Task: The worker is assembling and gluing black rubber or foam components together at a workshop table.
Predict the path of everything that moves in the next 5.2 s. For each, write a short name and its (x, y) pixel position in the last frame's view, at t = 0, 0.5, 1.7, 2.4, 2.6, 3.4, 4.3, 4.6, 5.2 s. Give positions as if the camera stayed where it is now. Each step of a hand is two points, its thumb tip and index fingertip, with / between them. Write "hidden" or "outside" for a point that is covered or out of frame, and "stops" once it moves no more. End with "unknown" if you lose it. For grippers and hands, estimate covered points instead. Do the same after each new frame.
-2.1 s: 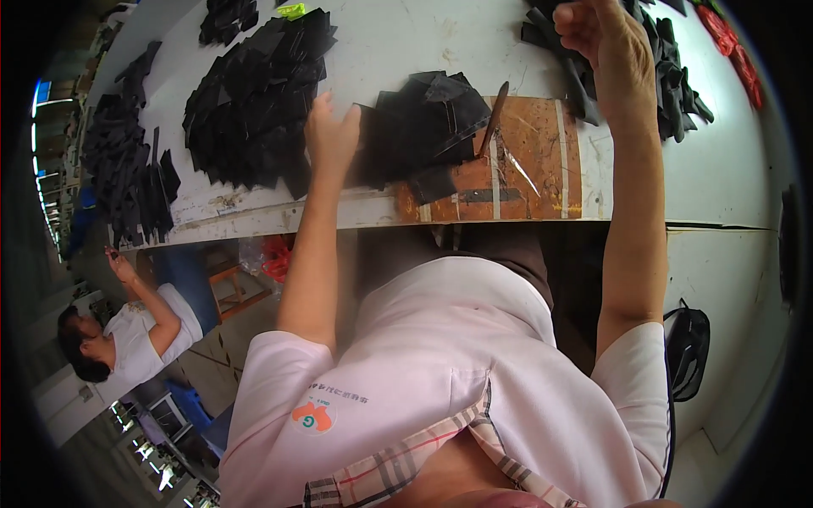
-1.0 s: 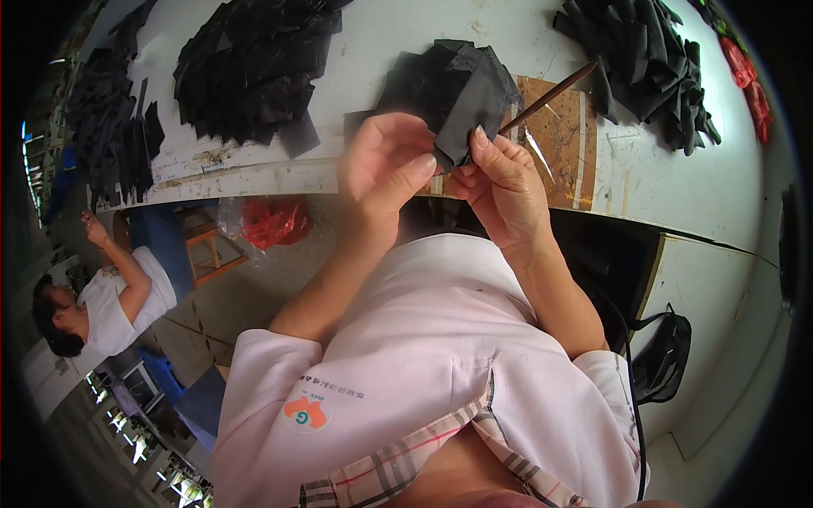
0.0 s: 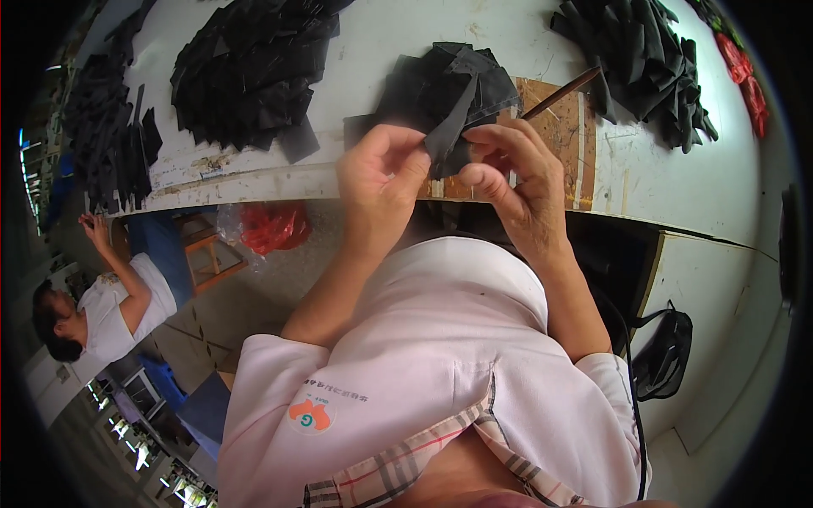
black fabric sleeve piece: (451, 131) (440, 154) (476, 144) (500, 154) (497, 165) (550, 79) (567, 85) (543, 86) (542, 96)
left hand: (426, 149)/(425, 142) (419, 152)/(415, 129) (455, 147)/(459, 127) (488, 167)/(490, 132) (480, 161)/(489, 145) (520, 54)/(557, 49) (543, 80)/(543, 64) (562, 101)/(561, 76) (568, 117)/(555, 113)
right hand: (458, 172)/(478, 143) (454, 147)/(459, 139) (487, 148)/(498, 151) (512, 156)/(525, 158) (504, 163)/(514, 168) (576, 71)/(558, 97) (576, 115)/(578, 100) (532, 115)/(545, 118) (528, 123)/(530, 130)

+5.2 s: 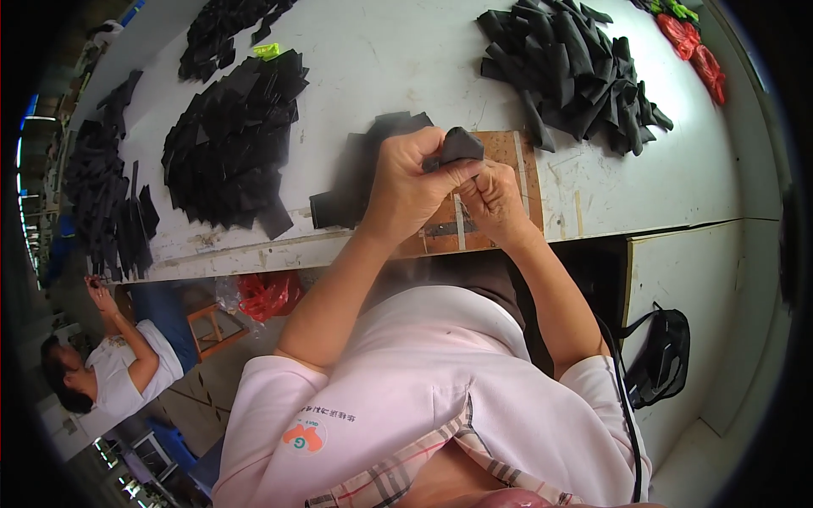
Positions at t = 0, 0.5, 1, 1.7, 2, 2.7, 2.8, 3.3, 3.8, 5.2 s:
black fabric sleeve piece: (457, 147) (459, 148) (428, 148) (458, 95) hidden hidden hidden hidden hidden hidden
black fabric sleeve piece: (333, 210) (333, 210) (333, 210) (333, 210) (321, 205) (339, 187) (362, 183) (412, 238) (413, 227) (411, 222)
left hand: (480, 161)/(469, 160) (475, 151)/(475, 137) (378, 127)/(399, 120) (372, 123)/(379, 115) (320, 195)/(309, 186) (295, 203)/(282, 182) (310, 206)/(309, 179) (340, 189)/(366, 178) (395, 226)/(397, 221) (396, 226)/(393, 194)
right hand: (450, 174)/(457, 178) (451, 175)/(458, 178) (442, 178)/(462, 183) (458, 148)/(454, 154) (553, 49)/(525, 64) (387, 248)/(421, 220) (398, 240)/(412, 213) (421, 230)/(440, 234) (425, 224)/(431, 212) (423, 201)/(422, 218)

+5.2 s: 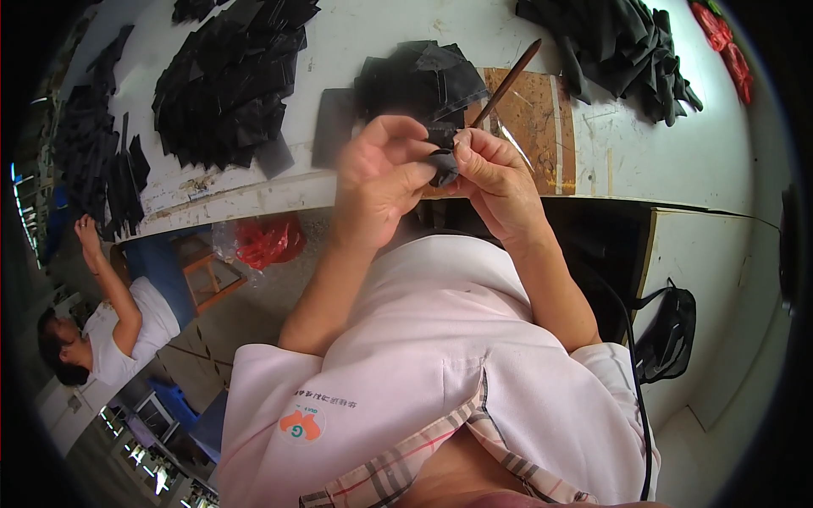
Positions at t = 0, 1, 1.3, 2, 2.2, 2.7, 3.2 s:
black fabric sleeve piece: (442, 163) (507, 69) (475, 35) (485, 47) (497, 75) (523, 77) (512, 68)
left hand: (425, 165)/(424, 128) (469, 49)/(498, 44) (436, 37)/(451, 25) (460, 53)/(463, 33) (473, 83)/(476, 63) (550, 82)/(544, 67) (490, 17)/(499, 22)
right hand: (459, 138)/(455, 158) (525, 53)/(514, 89) (513, 37)/(510, 81) (484, 122)/(520, 90) (488, 120)/(512, 115) (493, 114)/(500, 123) (493, 110)/(525, 118)

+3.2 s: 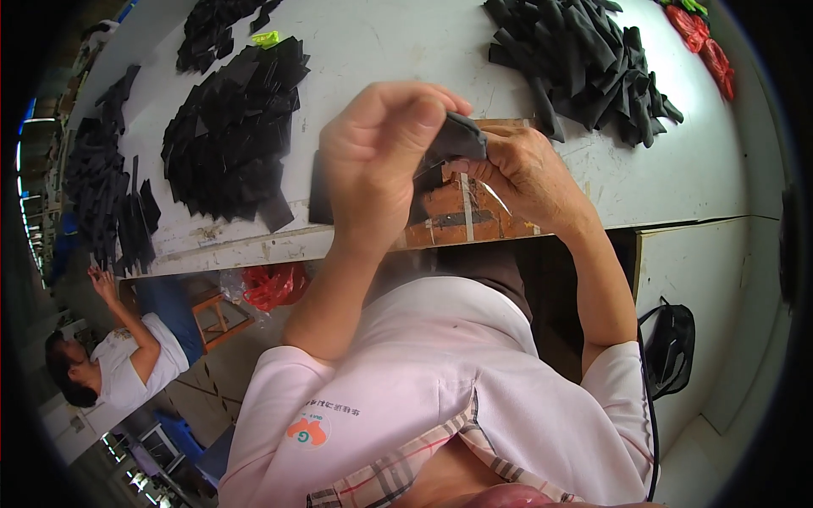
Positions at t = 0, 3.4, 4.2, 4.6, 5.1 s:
black fabric sleeve piece: (320, 190) (320, 190) (429, 256) (452, 247) (453, 239)
left hand: (424, 104)/(439, 100) (357, 217)/(331, 213) (399, 273)/(391, 262) (396, 283)/(401, 269) (417, 274)/(417, 267)
right hand: (456, 169)/(488, 171) (728, 365)/(684, 369) (411, 274)/(403, 260) (440, 252)/(430, 249) (437, 242)/(432, 244)

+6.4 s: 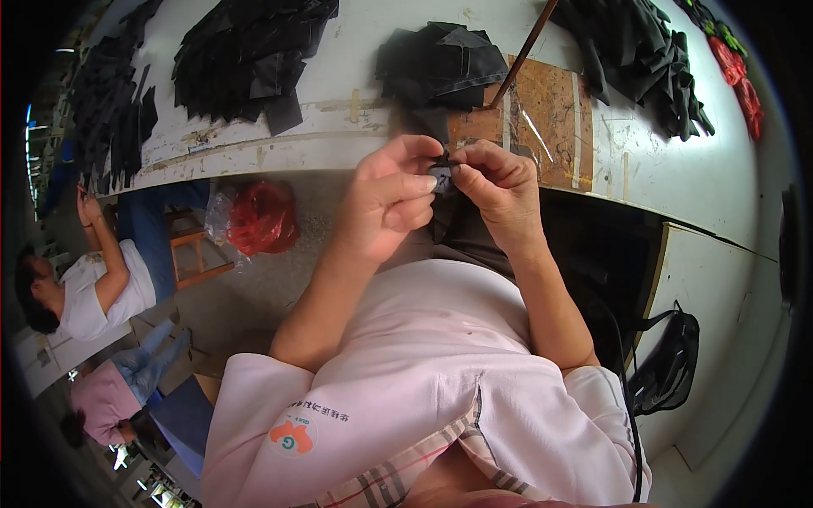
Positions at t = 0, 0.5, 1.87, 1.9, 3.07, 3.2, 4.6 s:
black fabric sleeve piece: (442, 175) (458, 144) (598, 11) outside (524, 50) (531, 43) (510, 9)
left hand: (433, 184)/(431, 156) (442, 166)/(439, 130) outside outside (508, 46)/(498, 34) (519, 30)/(505, 3) outside
right hand: (453, 166)/(455, 163) (476, 152)/(472, 168) outside outside (527, 34)/(507, 58) (527, 36)/(509, 62) (518, 54)/(533, 71)

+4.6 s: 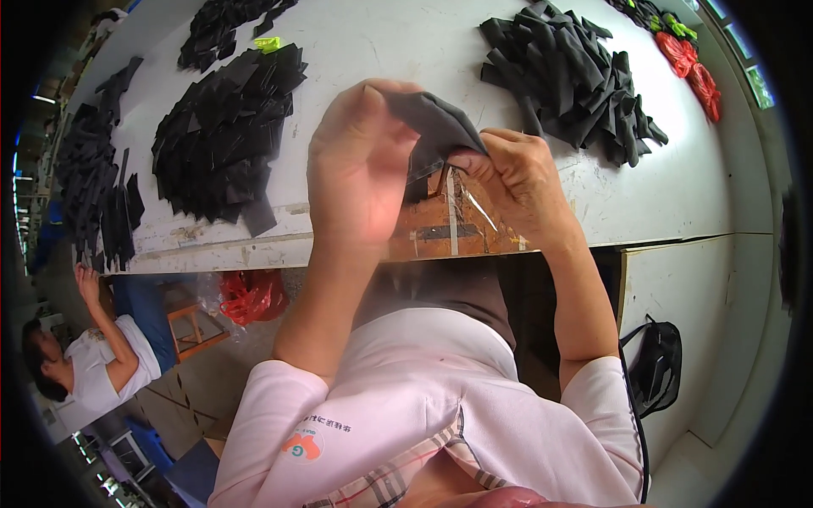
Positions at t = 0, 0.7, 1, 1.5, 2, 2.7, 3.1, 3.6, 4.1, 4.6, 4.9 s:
black fabric sleeve piece: hidden (377, 212) (366, 220) (404, 255) (449, 235) (445, 236) (430, 242) (427, 246) (443, 283) (470, 178) (446, 136)
left hand: (383, 105)/(405, 93) (370, 210)/(350, 208) (347, 228)/(345, 226) (370, 242)/(379, 222) (393, 241)/(380, 231) (413, 247)/(418, 241) (421, 253)/(421, 246) (423, 262)/(423, 238) (433, 290)/(443, 251) (451, 163)/(451, 141) (412, 131)/(428, 128)
right hand: (446, 166)/(463, 172) (573, 42)/(528, 63) (442, 223)/(435, 245) (422, 256)/(421, 259) (437, 243)/(450, 235) (452, 262)/(453, 252) (435, 257)/(438, 248) (440, 252)/(444, 251) (457, 240)/(450, 242) (485, 133)/(481, 157) (464, 113)/(457, 142)

